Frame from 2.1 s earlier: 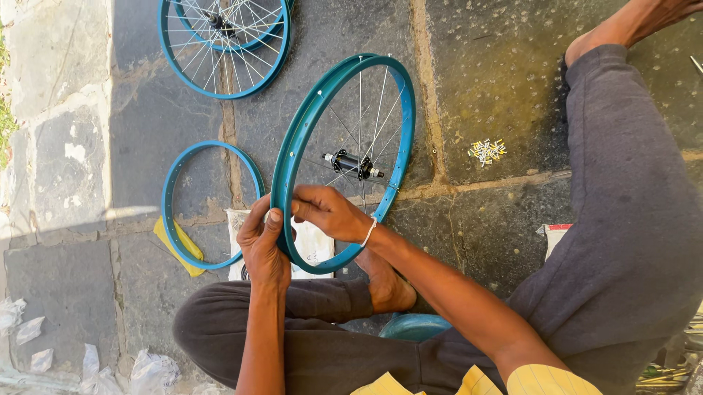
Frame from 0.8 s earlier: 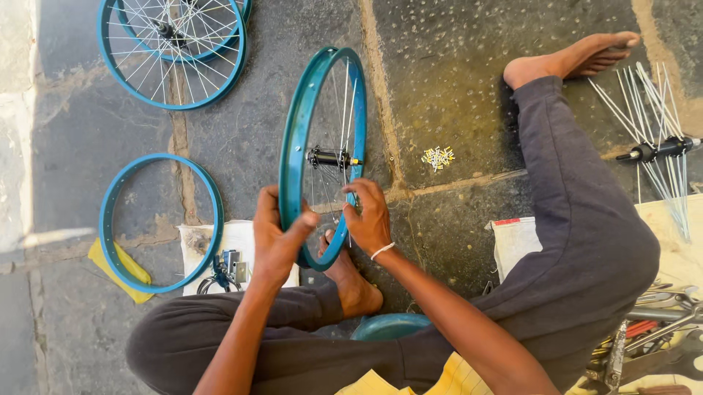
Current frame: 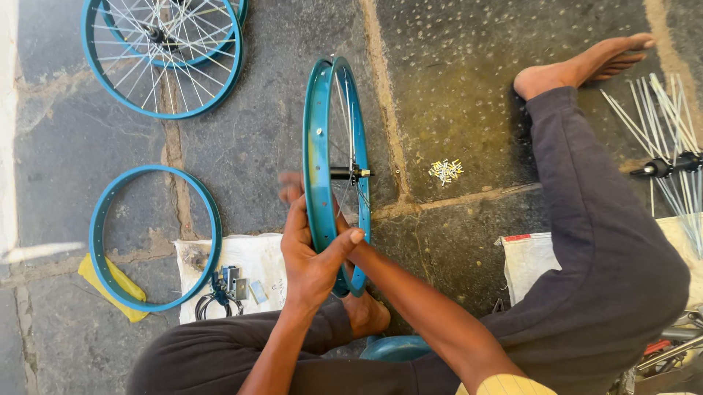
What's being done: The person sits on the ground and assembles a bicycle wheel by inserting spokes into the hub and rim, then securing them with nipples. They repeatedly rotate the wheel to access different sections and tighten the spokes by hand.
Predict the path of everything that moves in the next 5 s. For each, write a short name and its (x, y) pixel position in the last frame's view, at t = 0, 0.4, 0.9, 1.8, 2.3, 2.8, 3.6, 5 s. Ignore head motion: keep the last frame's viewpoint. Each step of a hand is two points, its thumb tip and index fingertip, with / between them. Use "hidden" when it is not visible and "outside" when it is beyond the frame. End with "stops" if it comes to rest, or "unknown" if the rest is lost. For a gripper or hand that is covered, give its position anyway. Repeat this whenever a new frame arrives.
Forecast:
partly laced blue bicycle wheel with black hub: (336, 176) (330, 166) (334, 171) (333, 163) (318, 183) (332, 164) (329, 196) (340, 198)
left hand: (356, 232)/(331, 205) (344, 218)/(318, 194) (347, 213)/(327, 195) (340, 204)/(329, 177) (340, 220)/(320, 211) (360, 230)/(341, 212) (383, 240)/(364, 216) (282, 261)/(283, 236)
right hand: (302, 209)/(303, 200) (294, 177)/(300, 162) (348, 186)/(356, 191) (326, 186)/(321, 183) (444, 178)/(446, 172) (422, 168)/(428, 168) (360, 220)/(347, 198) (291, 254)/(292, 260)

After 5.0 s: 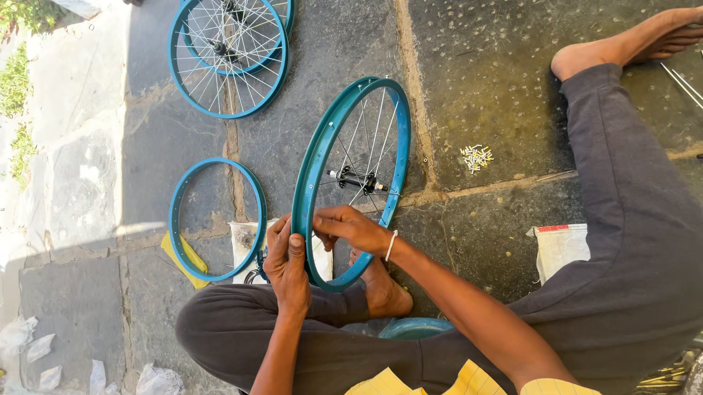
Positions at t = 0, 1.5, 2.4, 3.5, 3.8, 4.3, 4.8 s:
partly laced blue bicycle wheel with black hub: (351, 183) (353, 187) (336, 172) (335, 193) (336, 197) (337, 192) (374, 202)
left hand: (297, 237)/(300, 216) (298, 245)/(298, 219) (359, 233)/(333, 234) (387, 226)/(371, 209) (379, 228)/(361, 210) (309, 236)/(315, 245) (313, 242)/(322, 239)
right hand: (306, 232)/(309, 239) (315, 239)/(302, 236) (472, 162)/(475, 156) (361, 220)/(348, 201) (353, 209)/(348, 188) (400, 189)/(401, 182) (402, 189)/(401, 191)

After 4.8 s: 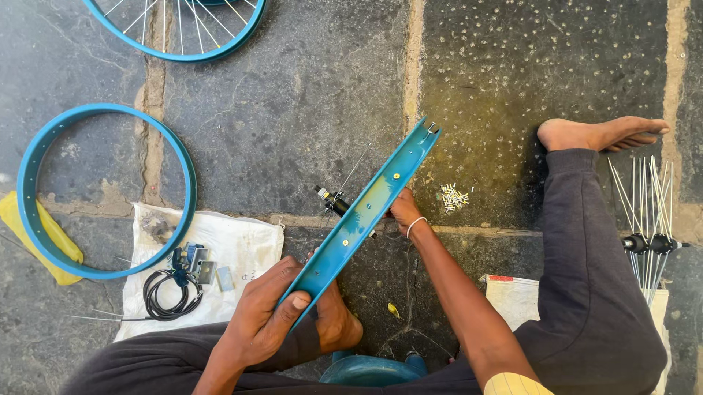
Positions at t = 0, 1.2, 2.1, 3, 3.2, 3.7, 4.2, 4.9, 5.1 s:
partly laced blue bicycle wheel with black hub: (360, 219) (342, 235) (355, 209) (362, 212) (362, 210) (366, 208) (371, 215) stops
left hand: (307, 298)/(313, 285) (292, 300)/(308, 306) (268, 242)/(275, 257) (268, 255)/(283, 259) (269, 257)/(283, 260) (284, 259)/(277, 229) (291, 263)/(283, 235) (292, 263)/(288, 234) (295, 261)/(292, 233)
right hand: (380, 195)/(378, 197) (394, 202)/(391, 201) (302, 239)/(305, 243) (305, 243)/(311, 248) (305, 242)/(311, 248) (300, 249)/(283, 247) (308, 254)/(296, 248) (305, 267)/(296, 248) (304, 253)/(290, 247)

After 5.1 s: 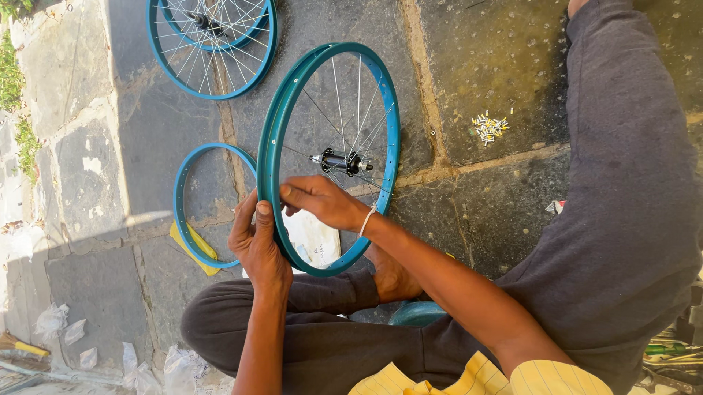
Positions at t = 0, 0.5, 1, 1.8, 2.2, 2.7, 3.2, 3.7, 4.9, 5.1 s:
partly laced blue bicycle wheel with black hub: (328, 159) (324, 160) (332, 150) (326, 134) (319, 134) (327, 147) (332, 144) (348, 151) (333, 160) (333, 160)
left hand: (265, 205)/(264, 188) (263, 207)/(261, 189) (282, 211)/(297, 219) (338, 206)/(322, 191) (340, 205)/(319, 187) (346, 205)/(324, 184) (361, 215)/(332, 187) (363, 216)/(338, 194) (356, 222)/(343, 193) (355, 228)/(347, 197)
right hand: (279, 201)/(274, 202) (281, 199)/(274, 202) (357, 182)/(359, 177) (337, 181)/(338, 175) (301, 190)/(295, 172) (357, 184)/(358, 188) (373, 125)/(378, 131) (378, 178)/(388, 183) (351, 197)/(340, 175) (352, 198)/(345, 180)

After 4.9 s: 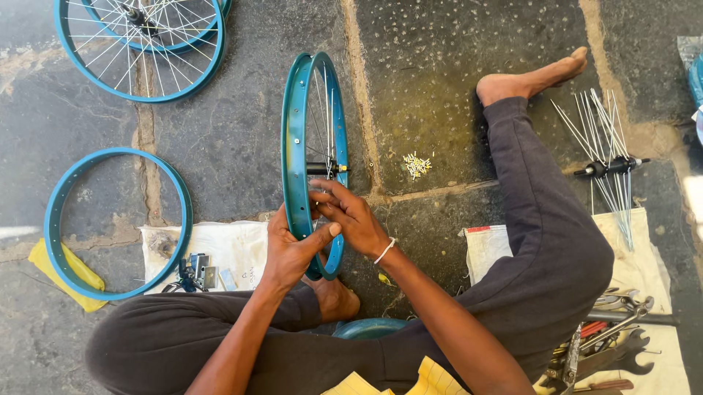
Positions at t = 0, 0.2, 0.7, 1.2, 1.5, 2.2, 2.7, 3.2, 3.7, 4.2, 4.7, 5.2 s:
partly laced blue bicycle wheel with black hub: (315, 167) (316, 167) (310, 155) (317, 158) (316, 160) (317, 152) (307, 174) (307, 184) (311, 180) (337, 182) stops
left hand: (336, 228)/(324, 199) (337, 233)/(330, 203) (333, 219)/(313, 205) (347, 214)/(330, 198) (348, 207)/(332, 202) (359, 209)/(338, 192) (360, 210)/(342, 193) (366, 215)/(344, 202) (340, 197)/(335, 199) (300, 218)/(293, 192) (283, 221)/(280, 198) (279, 227)/(275, 200)
right hand: (323, 205)/(314, 183) (323, 207)/(316, 189) (444, 148)/(452, 141) (437, 139)/(442, 141) (450, 114)/(450, 113) (413, 130)/(414, 130) (344, 190)/(330, 168) (347, 193)/(338, 176) (343, 177)/(343, 160) (303, 223)/(291, 216) (292, 216)/(283, 229) (298, 210)/(302, 226)

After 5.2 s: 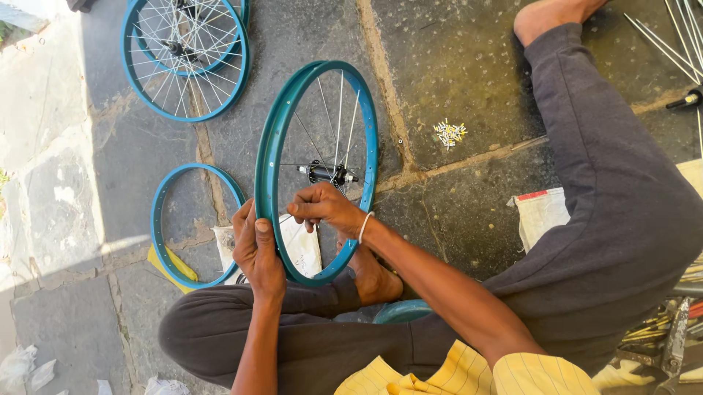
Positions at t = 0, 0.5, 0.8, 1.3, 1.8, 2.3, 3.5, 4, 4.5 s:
partly laced blue bicycle wheel with black hub: (317, 173) (323, 162) (336, 150) (346, 164) (345, 161) (349, 162) (343, 159) (345, 157) (340, 138)
left hand: (261, 223)/(262, 199) (263, 227)/(269, 204) (269, 223)/(279, 207) (271, 236)/(276, 219) (274, 233)/(281, 215) (281, 236)/(286, 217) (283, 227)/(288, 209) (288, 228)/(294, 210) (287, 221)/(287, 205)
right hand: (287, 205)/(297, 220) (290, 234)/(282, 212) (403, 155)/(408, 146) (400, 135)/(403, 131) (405, 101)/(411, 94) (406, 102)/(413, 94) (398, 76)/(407, 65) (400, 79)/(400, 54) (292, 213)/(285, 213)

